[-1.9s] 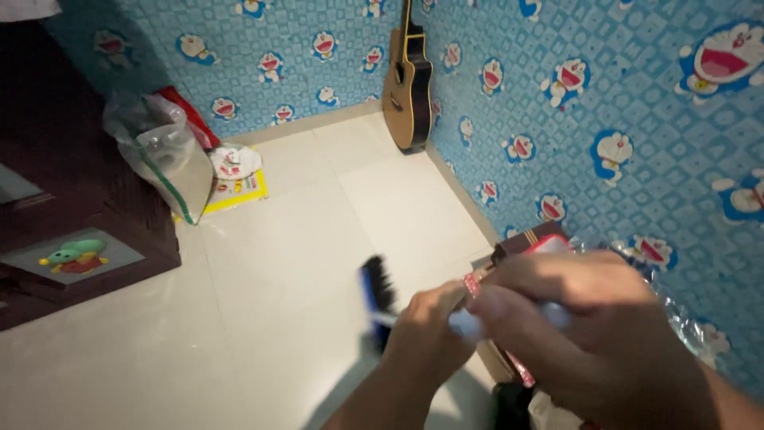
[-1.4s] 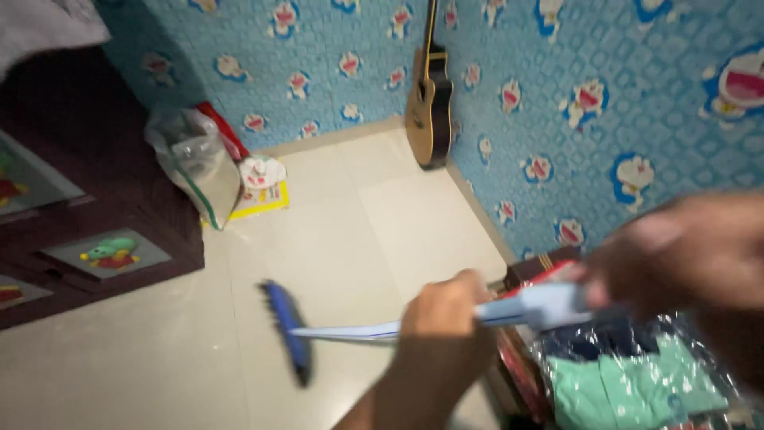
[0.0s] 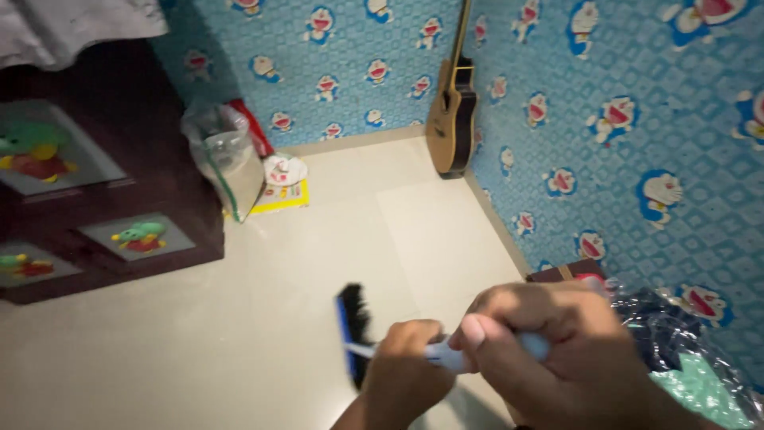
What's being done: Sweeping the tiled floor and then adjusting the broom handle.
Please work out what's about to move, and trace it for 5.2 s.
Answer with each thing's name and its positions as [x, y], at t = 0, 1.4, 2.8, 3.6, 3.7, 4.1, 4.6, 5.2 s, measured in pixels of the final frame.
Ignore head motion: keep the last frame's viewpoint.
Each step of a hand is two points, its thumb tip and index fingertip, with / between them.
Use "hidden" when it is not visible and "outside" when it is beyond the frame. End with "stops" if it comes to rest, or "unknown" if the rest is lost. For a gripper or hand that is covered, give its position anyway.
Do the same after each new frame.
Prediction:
blue broom with pale blue handle: [365, 351] [144, 400] outside [232, 399] [241, 423] outside outside outside
left hand: [451, 346]/[441, 354] [301, 344]/[285, 358] [211, 419]/[206, 421] [352, 381]/[352, 378] [359, 403]/[355, 406] outside/[351, 428] outside/[593, 418] [568, 427]/[553, 420]
right hand: [469, 338]/[469, 364] [250, 283]/[264, 335] outside outside outside outside outside outside

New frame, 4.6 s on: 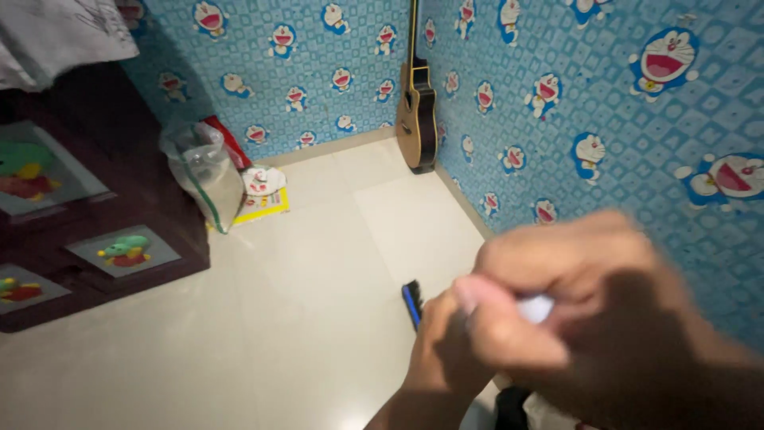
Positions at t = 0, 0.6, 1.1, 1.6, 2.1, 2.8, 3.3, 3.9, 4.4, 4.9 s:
blue broom with pale blue handle: [414, 311] [386, 336] [372, 344] [251, 395] outside outside outside outside outside outside
left hand: [501, 317]/[497, 309] [483, 324]/[475, 324] [447, 366]/[442, 352] [363, 366]/[359, 370] [286, 427]/[284, 414] [256, 410]/[254, 418] outside outside outside outside
right hand: [492, 291]/[527, 330] [624, 227]/[610, 258] [436, 373]/[470, 388] [435, 303]/[436, 332] outside outside outside outside outside outside

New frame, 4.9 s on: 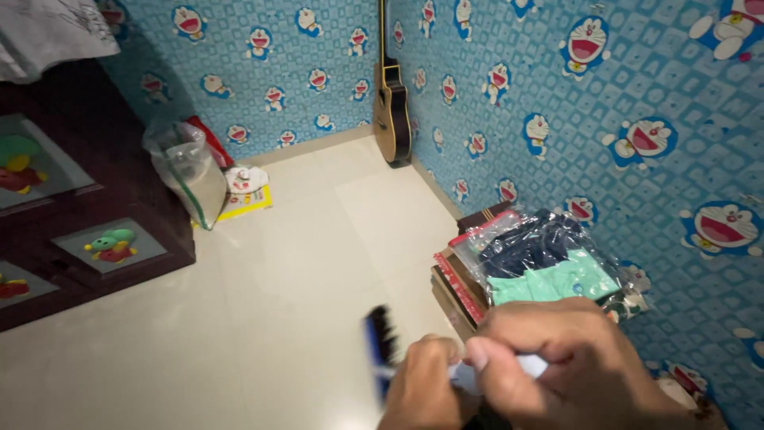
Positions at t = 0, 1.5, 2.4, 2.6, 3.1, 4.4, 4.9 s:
blue broom with pale blue handle: [386, 371] [442, 341] [268, 400] [245, 414] outside outside outside
left hand: [467, 377]/[458, 371] [544, 319]/[533, 320] [380, 350]/[387, 343] [379, 363]/[380, 364] outside [157, 418]/[171, 426] outside
right hand: [477, 356]/[505, 380] [633, 274]/[622, 286] [473, 227]/[470, 274] [309, 343]/[329, 350] outside outside outside

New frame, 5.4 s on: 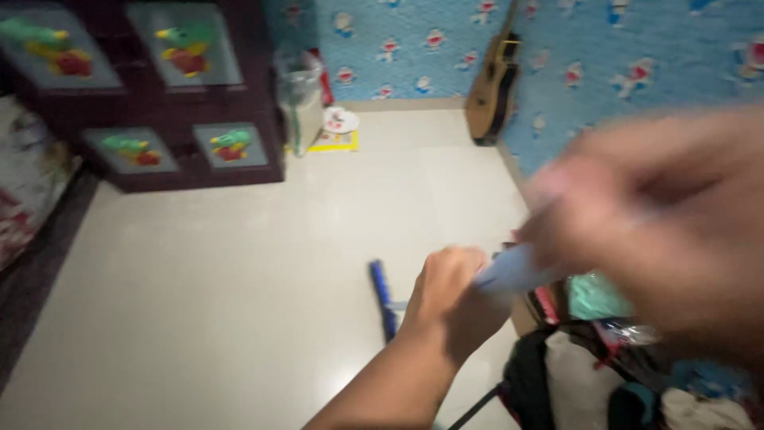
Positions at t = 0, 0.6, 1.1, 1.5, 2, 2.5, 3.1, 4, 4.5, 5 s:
blue broom with pale blue handle: [398, 307] [453, 358] [600, 322] [523, 361] [562, 318] [342, 372] outside outside [90, 416] outside
left hand: [494, 283]/[482, 297] [529, 350]/[517, 353] [651, 370]/[631, 361] [594, 370]/[585, 363] [641, 360]/[621, 345] [424, 349]/[420, 350] [346, 394]/[345, 401] [260, 412]/[254, 424] [261, 353]/[264, 363] [236, 418]/[242, 422]
right hand: [516, 240]/[539, 274] [686, 311]/[664, 333] [727, 362]/[761, 391] [735, 349]/[726, 374] [681, 351]/[732, 371] [498, 318]/[493, 351] [305, 397]/outside outside [88, 376]/[151, 427] [193, 408]/outside

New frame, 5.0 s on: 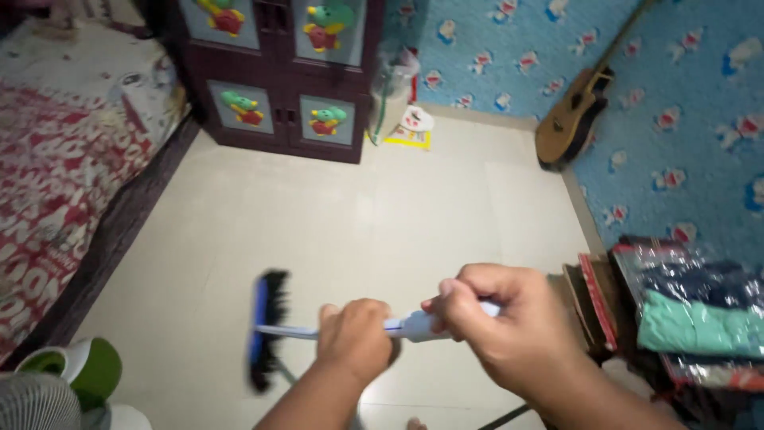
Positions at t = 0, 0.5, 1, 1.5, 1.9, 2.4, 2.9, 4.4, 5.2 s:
blue broom with pale blue handle: [304, 333] [421, 251] [362, 281] [447, 181] [333, 248] [323, 158] [228, 213] [219, 194] [196, 182]
left hand: [392, 331]/[393, 337] [503, 251]/[494, 269] [425, 296]/[424, 303] [515, 209]/[495, 229] [402, 273]/[403, 272] [411, 187]/[396, 203] [313, 234]/[312, 238] [311, 217]/[310, 228] [301, 191]/[299, 205]
right hand: [446, 288]/[441, 320] [548, 187]/[549, 222] [489, 264]/[487, 289] [530, 148]/[532, 177] [450, 220]/[449, 244] [402, 96]/[411, 134] [342, 161]/[339, 190] [230, 143]/[254, 178] [227, 94]/[241, 134]

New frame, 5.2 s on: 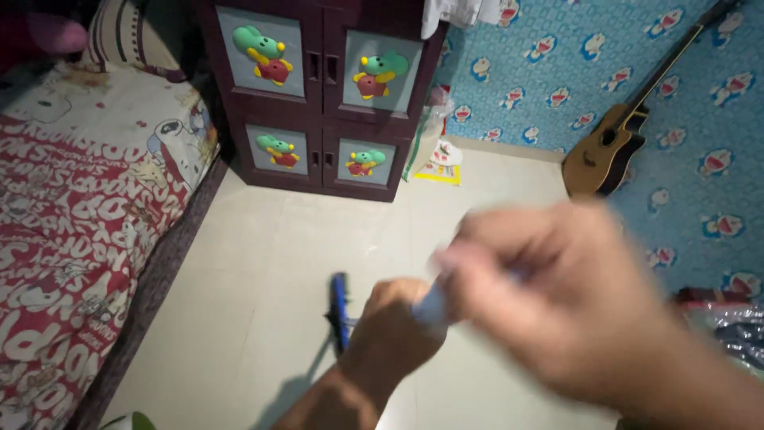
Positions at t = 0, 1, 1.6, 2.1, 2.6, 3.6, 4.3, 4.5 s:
blue broom with pale blue handle: [349, 322] [556, 340] [630, 388] outside outside outside [753, 376] outside
left hand: [437, 303]/[431, 317] [633, 355]/[610, 365] [675, 379]/[662, 386] [695, 424]/[683, 419] outside outside outside outside
right hand: [455, 261]/[464, 306] [715, 326]/[733, 373] outside outside outside outside outside outside

